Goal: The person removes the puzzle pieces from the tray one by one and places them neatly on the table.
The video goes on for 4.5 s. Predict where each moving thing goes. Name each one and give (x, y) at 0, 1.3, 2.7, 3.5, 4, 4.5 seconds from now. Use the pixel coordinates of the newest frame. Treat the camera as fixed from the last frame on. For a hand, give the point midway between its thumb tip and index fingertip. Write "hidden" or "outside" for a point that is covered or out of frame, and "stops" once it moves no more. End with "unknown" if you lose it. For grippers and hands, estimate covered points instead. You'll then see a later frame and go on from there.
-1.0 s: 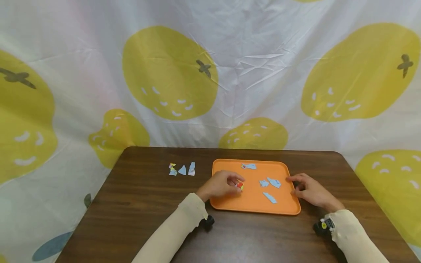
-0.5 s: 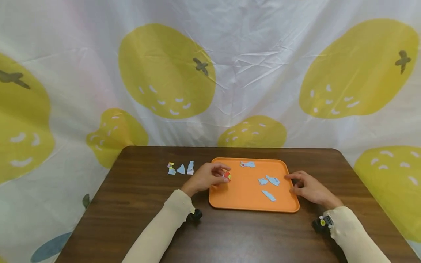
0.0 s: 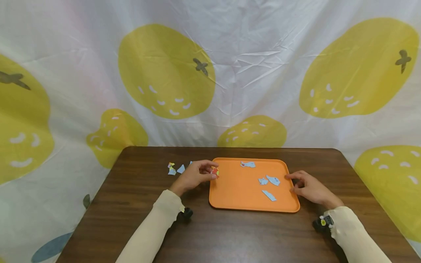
red and yellow puzzle piece: (214, 172) (172, 167) (163, 170) stops
left hand: (219, 169) (178, 163) (168, 166) (166, 164) (166, 159) (172, 156)

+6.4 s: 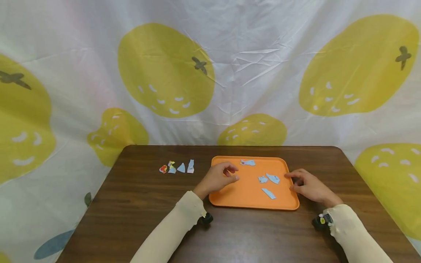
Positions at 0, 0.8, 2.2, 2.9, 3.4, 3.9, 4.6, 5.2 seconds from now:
narrow light blue puzzle piece: (269, 194) (269, 194) (267, 196) (257, 182) (250, 181) (242, 177) (226, 169) (205, 165)
left hand: (239, 172) (265, 184) (267, 190) (261, 179) (252, 177) (245, 173) (229, 165) (210, 161)

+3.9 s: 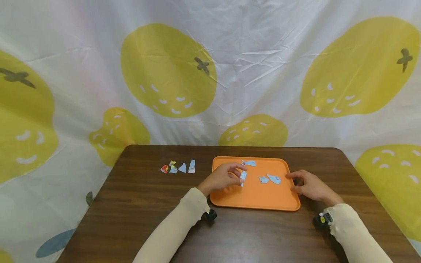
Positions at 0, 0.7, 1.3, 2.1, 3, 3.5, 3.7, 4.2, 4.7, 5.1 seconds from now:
narrow light blue puzzle piece: (243, 178) (227, 169) (207, 165) (176, 162) (159, 165) stops
left hand: (246, 173) (230, 165) (211, 161) (182, 158) (165, 159) (163, 160) (163, 160) (164, 161) (161, 158) (165, 156)

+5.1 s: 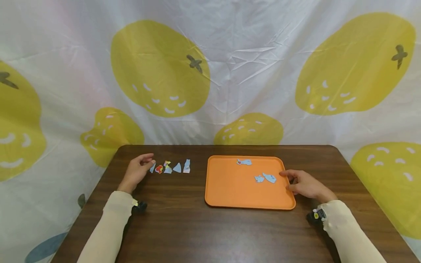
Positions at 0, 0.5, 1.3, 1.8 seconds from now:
left hand: (160, 156) (175, 154) (206, 152) (221, 152)

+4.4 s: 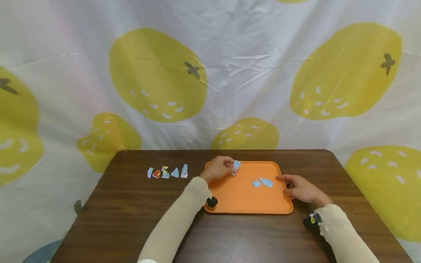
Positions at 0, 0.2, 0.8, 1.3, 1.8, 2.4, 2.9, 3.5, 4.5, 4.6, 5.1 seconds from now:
light blue puzzle piece with pink tip: (236, 167) (235, 167) (229, 167) (218, 164) (200, 160) (180, 158) (165, 159) (144, 164) (141, 170) stops
left hand: (235, 164) (235, 164) (230, 163) (221, 160) (204, 157) (184, 155) (170, 156) (151, 160) (147, 165) stops

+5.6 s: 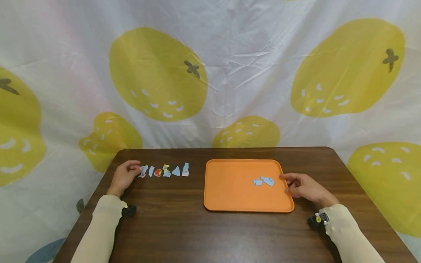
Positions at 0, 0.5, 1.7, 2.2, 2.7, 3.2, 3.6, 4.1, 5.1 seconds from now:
left hand: (148, 163) (148, 159) (184, 156) (206, 158) (226, 160) (241, 167) (249, 173) (258, 177) (254, 179)

